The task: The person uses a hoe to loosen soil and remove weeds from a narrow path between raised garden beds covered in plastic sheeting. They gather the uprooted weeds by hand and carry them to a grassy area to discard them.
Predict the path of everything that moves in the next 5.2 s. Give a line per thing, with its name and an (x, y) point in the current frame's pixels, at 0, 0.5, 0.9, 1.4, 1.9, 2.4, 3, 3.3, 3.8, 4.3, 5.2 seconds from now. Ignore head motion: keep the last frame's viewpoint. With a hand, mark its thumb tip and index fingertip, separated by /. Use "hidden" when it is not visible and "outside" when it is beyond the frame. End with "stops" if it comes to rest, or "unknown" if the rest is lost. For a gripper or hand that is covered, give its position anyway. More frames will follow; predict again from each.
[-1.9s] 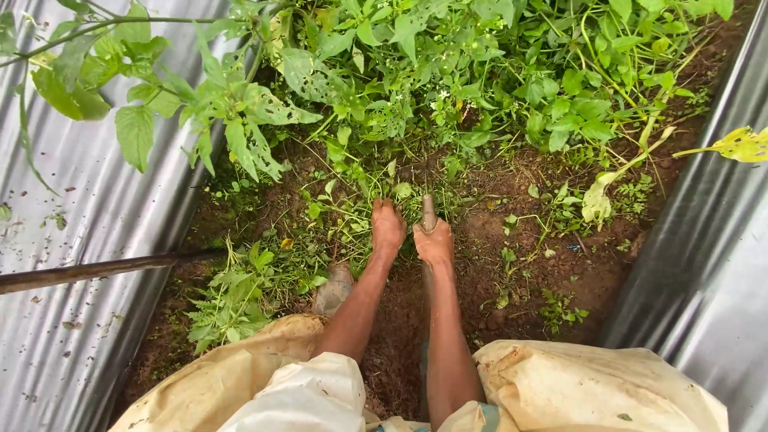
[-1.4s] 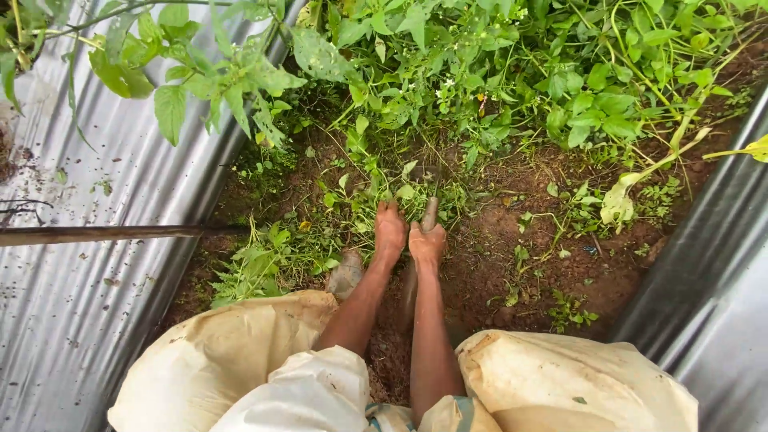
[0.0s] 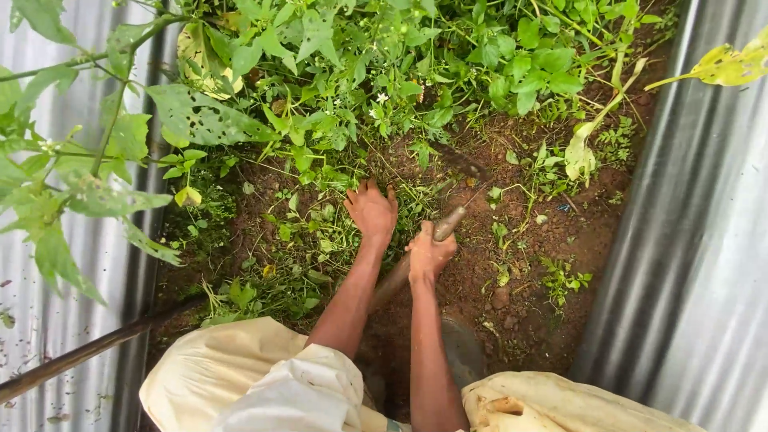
hand hoe with wooden handle: (440, 233) (430, 227) (412, 237) (411, 239) (396, 254) (421, 249) (442, 237) (427, 246) (433, 240) (435, 236) (422, 250)
bunch of uprooted weeds: (314, 246) (304, 255) (297, 265) (298, 266) (297, 272) (308, 264) (305, 265) (307, 265) (307, 267) (306, 268) (296, 279)
left hand: (391, 190)/(374, 184) (375, 207)/(375, 196) (370, 220)/(371, 209) (360, 234)/(356, 221) (358, 220)/(341, 203) (404, 208)/(387, 194) (395, 215)/(385, 200) (395, 212)/(385, 199) (392, 202)/(385, 194) (391, 205)/(389, 207) (368, 223)/(354, 217)
right hand: (425, 226)/(427, 226) (415, 224)/(417, 225) (400, 236)/(402, 236) (399, 243)/(402, 240) (383, 252)/(388, 254) (407, 244)/(411, 248) (427, 230)/(430, 233) (415, 242)/(420, 247) (421, 238)/(427, 239) (423, 231)/(429, 232) (409, 244)/(409, 245)

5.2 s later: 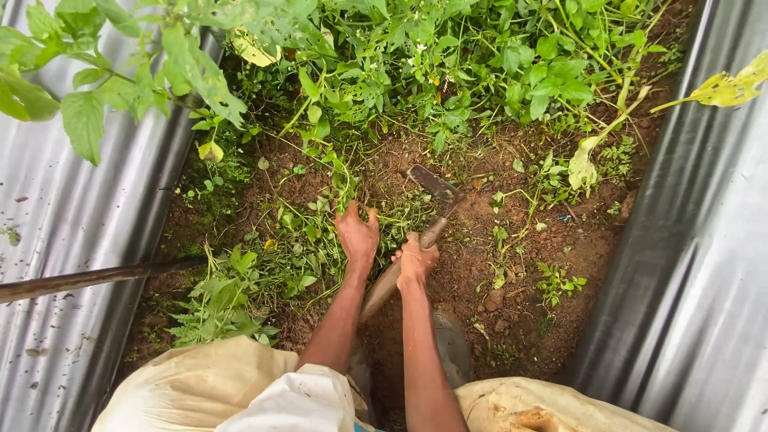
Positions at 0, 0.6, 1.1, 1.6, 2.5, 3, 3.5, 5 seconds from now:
hand hoe with wooden handle: (425, 241) (430, 243) (402, 251) (349, 274) (428, 249) (433, 252) (421, 263) (424, 255)
bunch of uprooted weeds: (300, 250) (293, 247) (297, 248) (269, 267) (288, 254) (311, 265) stops
left hand: (376, 209)/(363, 202) (375, 210)/(364, 205) (368, 209)/(359, 207) (321, 226)/(307, 211) (361, 234)/(359, 226) (354, 225)/(356, 207) (345, 219)/(344, 211) (343, 231)/(344, 222)
right hand: (413, 234)/(413, 235) (416, 236)/(423, 239) (388, 248)/(391, 253) (335, 272)/(340, 275) (415, 239)/(415, 243) (416, 245)/(418, 250) (413, 250)/(418, 255) (413, 245)/(413, 250)

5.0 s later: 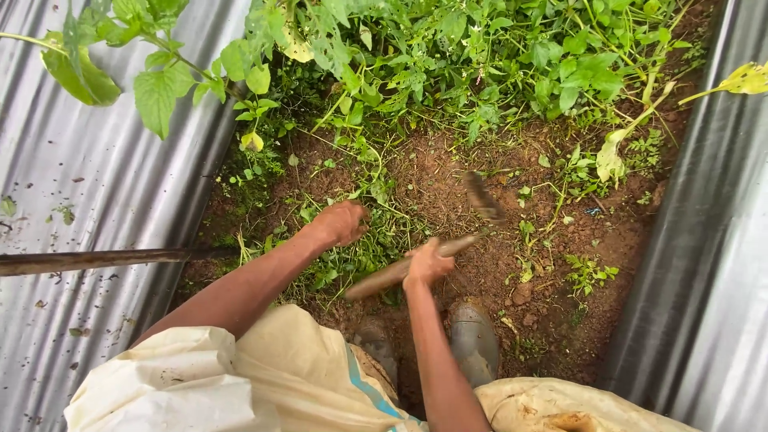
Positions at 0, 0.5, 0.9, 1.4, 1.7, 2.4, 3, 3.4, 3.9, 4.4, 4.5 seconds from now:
hand hoe with wooden handle: (443, 250) (449, 252) (437, 250) (397, 268) (407, 264) (470, 267) (483, 266) (484, 224) (426, 231) (397, 247) (401, 236)
bunch of uprooted weeds: (336, 254) (336, 254) (336, 254) (336, 254) (343, 254) (362, 247) (354, 246) (345, 242) (342, 243) (326, 246) (316, 253)
left hand: (362, 226)/(362, 218) (365, 228)/(361, 223) (363, 228)/(359, 225) (361, 227)/(367, 217) (368, 217)/(390, 191) (409, 231)/(411, 225) (392, 206)/(403, 196) (381, 197)/(382, 188) (371, 210)/(373, 198) (326, 206)/(324, 208) (305, 210)/(302, 212)
right hand: (432, 239)/(432, 245) (433, 243)/(436, 244) (426, 244)/(427, 247) (383, 263)/(384, 272) (393, 258)/(388, 266) (456, 254)/(457, 259) (467, 253)/(477, 257) (465, 210)/(471, 216) (414, 227)/(417, 228) (387, 248)/(391, 249) (389, 237)/(393, 239)

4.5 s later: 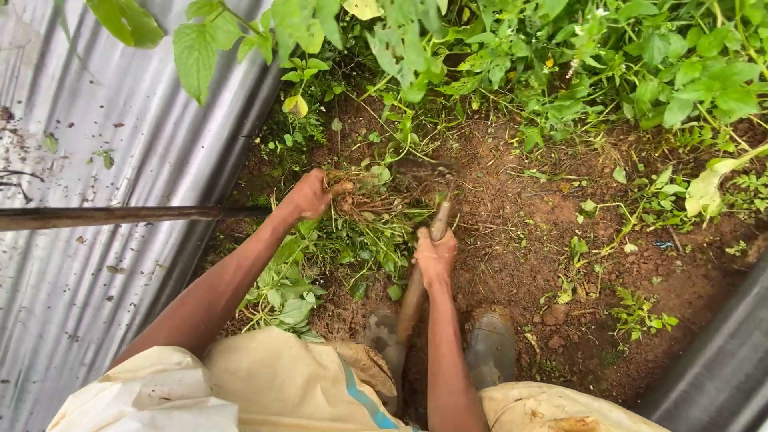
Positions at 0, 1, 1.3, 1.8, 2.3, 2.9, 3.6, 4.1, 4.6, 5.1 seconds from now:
hand hoe with wooden handle: (437, 232) (471, 211) (442, 244) (380, 281) (392, 257) (384, 254) (397, 240) (399, 241) (394, 246) (408, 222)
bunch of uprooted weeds: (346, 236) (330, 236) (332, 241) (319, 250) (316, 247) (312, 252) (324, 242) (324, 243) (328, 238) (319, 248)
left hand: (342, 188)/(338, 188) (318, 250)/(334, 240) (322, 268)/(326, 254) (323, 284)/(327, 274) (278, 286)/(281, 262) (254, 277)/(236, 298) (282, 279)/(282, 287) (254, 267)/(257, 280) (291, 258)/(294, 269) (283, 257)/(290, 272)
right hand: (424, 231)/(428, 233) (459, 200)/(458, 208) (433, 234)/(434, 240) (374, 274)/(370, 279) (384, 261)/(385, 263) (380, 240)/(379, 250) (394, 231)/(392, 246) (395, 237)/(391, 248) (391, 248)/(387, 250) (396, 206)/(401, 218)

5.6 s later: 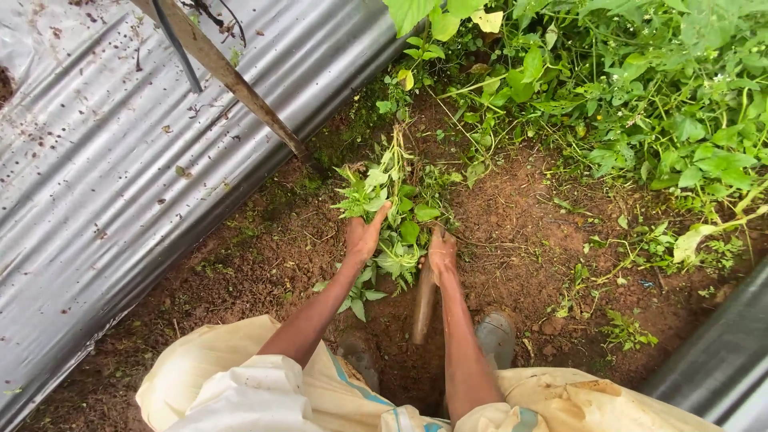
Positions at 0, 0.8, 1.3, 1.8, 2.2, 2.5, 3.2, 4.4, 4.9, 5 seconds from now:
hand hoe with wooden handle: (434, 246) (423, 284) (424, 428) outside hidden hidden hidden hidden hidden hidden
bunch of uprooted weeds: (396, 210) (411, 211) (427, 257) outside hidden hidden hidden hidden hidden hidden
left hand: (388, 209)/(372, 228) (417, 207)/(385, 230) (412, 296)/(352, 267) unknown
right hand: (439, 230)/(430, 239) (433, 240)/(434, 249) (467, 348)/(464, 338) outside unknown

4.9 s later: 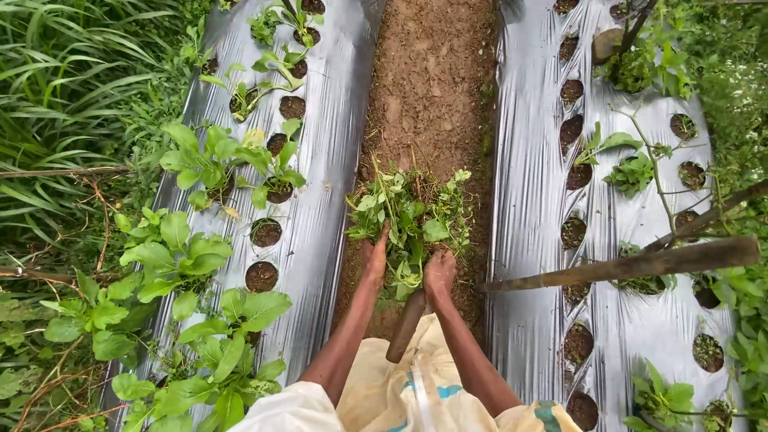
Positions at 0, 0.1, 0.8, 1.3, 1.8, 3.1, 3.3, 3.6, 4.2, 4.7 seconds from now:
hand hoe with wooden handle: (418, 302) (416, 280) (417, 98) outside outside outside outside outside outside outside
bunch of uprooted weeds: (408, 220) (407, 200) (405, 27) outside outside outside outside outside outside hidden
left hand: (388, 224)/(364, 237) (389, 201)/(365, 217) (387, 8)/(373, 48) outside outside outside outside outside outside outside
right hand: (437, 256)/(432, 259) (437, 236)/(432, 240) (429, 55)/(431, 67) outside outside outside outside outside outside outside

